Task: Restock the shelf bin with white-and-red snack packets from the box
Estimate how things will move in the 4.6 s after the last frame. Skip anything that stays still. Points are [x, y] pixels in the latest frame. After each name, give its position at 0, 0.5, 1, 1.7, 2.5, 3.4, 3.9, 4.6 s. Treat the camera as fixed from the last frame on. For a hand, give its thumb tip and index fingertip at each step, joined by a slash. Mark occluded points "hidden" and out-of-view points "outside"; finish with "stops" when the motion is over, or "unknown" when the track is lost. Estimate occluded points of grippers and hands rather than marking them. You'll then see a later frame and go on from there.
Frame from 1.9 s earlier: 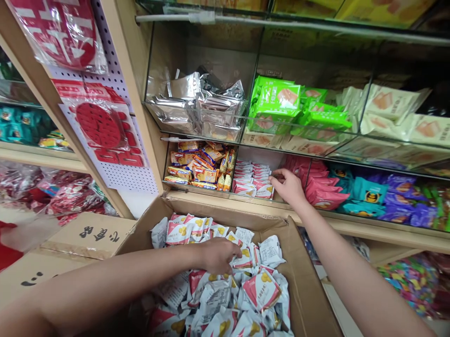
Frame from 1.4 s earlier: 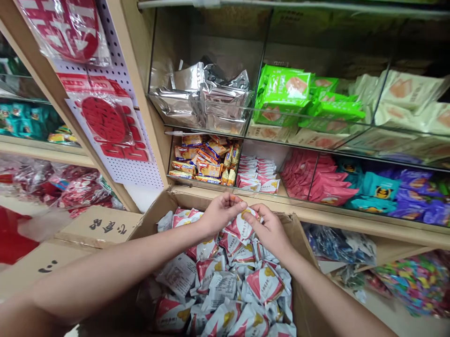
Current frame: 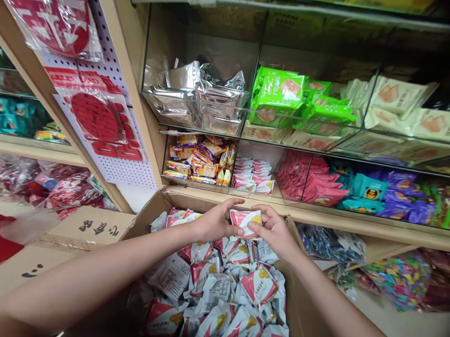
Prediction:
white-and-red snack packet: [245, 222] [267, 188] stops
white-and-red snack packet: hidden hidden hidden hidden hidden [236, 233] [242, 228] [249, 212]
left hand: [249, 234]/[245, 202] [239, 244]/[242, 239] [230, 273]/[234, 266] [215, 269]/[224, 278] [207, 296]/[210, 296] [238, 225]/[240, 221] [237, 210]/[236, 215] [241, 207]/[236, 205]
right hand: [254, 221]/[257, 208] [269, 189]/[273, 182] [264, 186]/[267, 178] [235, 251]/[232, 255] [234, 259]/[231, 259] [250, 231]/[241, 223] [251, 218]/[250, 222] [255, 215]/[255, 205]

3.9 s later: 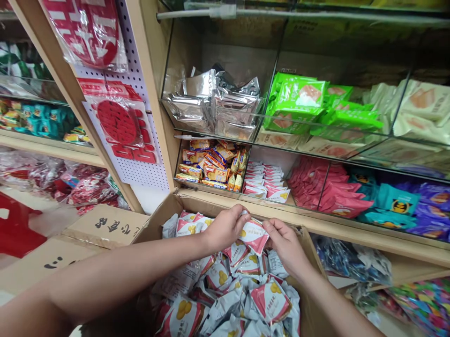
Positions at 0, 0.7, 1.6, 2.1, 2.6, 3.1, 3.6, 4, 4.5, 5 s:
white-and-red snack packet: [253, 235] [261, 219] [278, 193] [276, 191] [279, 194] stops
white-and-red snack packet: hidden hidden hidden hidden hidden [253, 225] [250, 236] [256, 230] [283, 186] [255, 188]
left hand: [249, 215]/[247, 220] [253, 213]/[247, 210] [252, 241]/[253, 240] [243, 276]/[250, 273] [237, 278]/[238, 283] [246, 209]/[241, 212] [255, 219]/[253, 223] [261, 243]/[251, 228] [249, 243]/[249, 238] [245, 256]/[248, 256]
right hand: [263, 225]/[262, 228] [267, 222]/[267, 211] [283, 194]/[274, 186] [283, 192]/[276, 179] [243, 246]/[240, 252] [255, 233]/[253, 230] [258, 232]/[256, 236] [261, 231]/[263, 224] [289, 185]/[299, 178] [260, 187]/[263, 188]

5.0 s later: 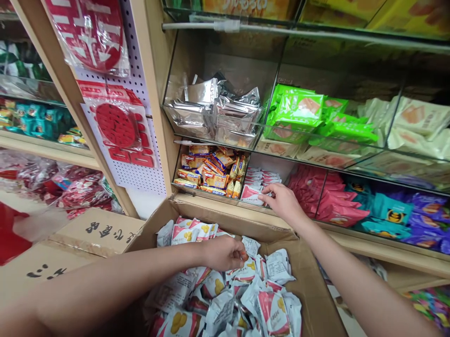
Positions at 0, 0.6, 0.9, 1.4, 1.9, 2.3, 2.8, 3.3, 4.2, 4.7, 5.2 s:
white-and-red snack packet: [273, 312] [273, 312] [273, 312] [273, 312] [273, 312] [267, 307] [278, 271] [267, 248] [293, 180] [289, 181] [285, 183]
left hand: [243, 266]/[246, 265] [240, 273]/[243, 271] [239, 274]/[243, 271] [239, 275]/[243, 273] [238, 278]/[240, 275] [223, 301]/[230, 319] [271, 279]/[268, 262] [266, 245]/[260, 227] [249, 264]/[254, 261] [239, 277]/[246, 277] [231, 269]/[233, 267]
right hand: [259, 194]/[262, 195] [260, 196]/[258, 195] [260, 197]/[256, 192] [266, 189]/[258, 187] [279, 202]/[276, 194] [264, 319]/[252, 281] [275, 247]/[279, 252] [280, 234]/[278, 233] [301, 183]/[301, 176] [275, 179]/[278, 177] [280, 186]/[284, 185]

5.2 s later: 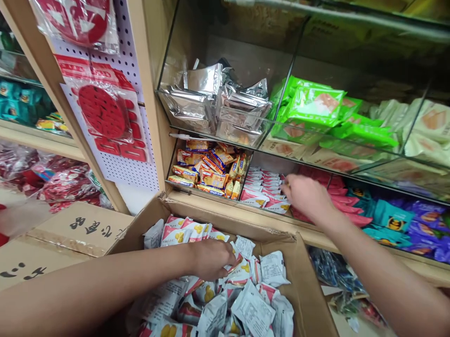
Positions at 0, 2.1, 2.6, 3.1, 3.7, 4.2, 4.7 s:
white-and-red snack packet: [238, 271] [257, 252] [267, 261] [294, 210] [289, 185] [287, 184] [285, 183]
left hand: [227, 275]/[229, 272] [262, 268]/[258, 218] [269, 281]/[269, 251] [267, 261]/[259, 234] [258, 285]/[261, 260] [249, 298]/[260, 275] [233, 295]/[245, 285]

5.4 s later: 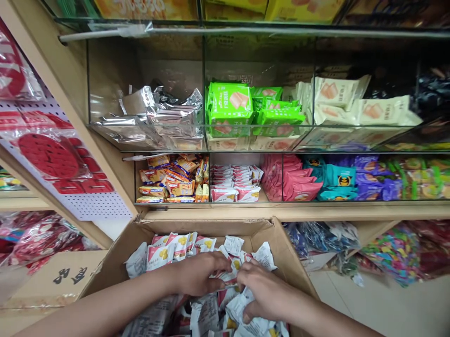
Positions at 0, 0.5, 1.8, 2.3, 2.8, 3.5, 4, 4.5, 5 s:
white-and-red snack packet: [241, 307] [240, 253] [235, 262] [236, 263] [228, 247] [220, 240] [219, 233] [256, 180] [254, 180]
left hand: [225, 288]/[235, 278] [237, 263]/[239, 250] [232, 268]/[230, 264] [231, 268]/[229, 264] [227, 252]/[228, 250] [222, 242]/[221, 215] [217, 229]/[211, 231] [232, 273]/[234, 271] [216, 292]/[227, 285]
right hand: [243, 325]/[240, 295] [244, 243]/[251, 242] unknown

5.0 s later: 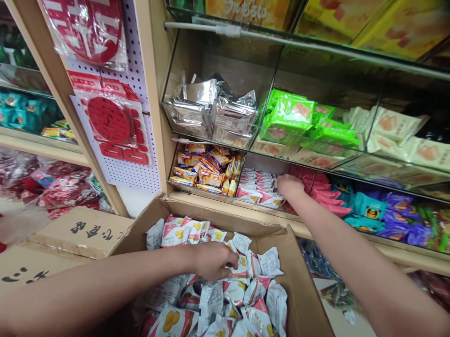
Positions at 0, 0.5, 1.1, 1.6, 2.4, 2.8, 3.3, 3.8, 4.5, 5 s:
white-and-red snack packet: [277, 185] [283, 194] [283, 194] [283, 194] hidden hidden hidden hidden hidden hidden
white-and-red snack packet: [239, 264] [236, 264] [242, 244] [253, 230] [281, 184] [278, 187] [276, 190] [278, 192] [282, 195] [282, 195]
left hand: [229, 275]/[238, 273] [225, 279]/[238, 251] [240, 255]/[242, 228] [251, 240]/[248, 234] [248, 244]/[244, 242] [239, 261]/[243, 260] [233, 270]/[239, 268] [230, 275]/[236, 274] [231, 288]/[235, 272] [223, 286]/[235, 264]
right hand: [282, 184]/[279, 184] [250, 218]/[251, 221] [236, 257]/[236, 249] [263, 226]/[255, 227] [290, 182]/[289, 181] [281, 185]/[281, 184] [278, 191]/[276, 190] [274, 197]/[269, 192] [241, 261]/[236, 258] [240, 255]/[236, 252]

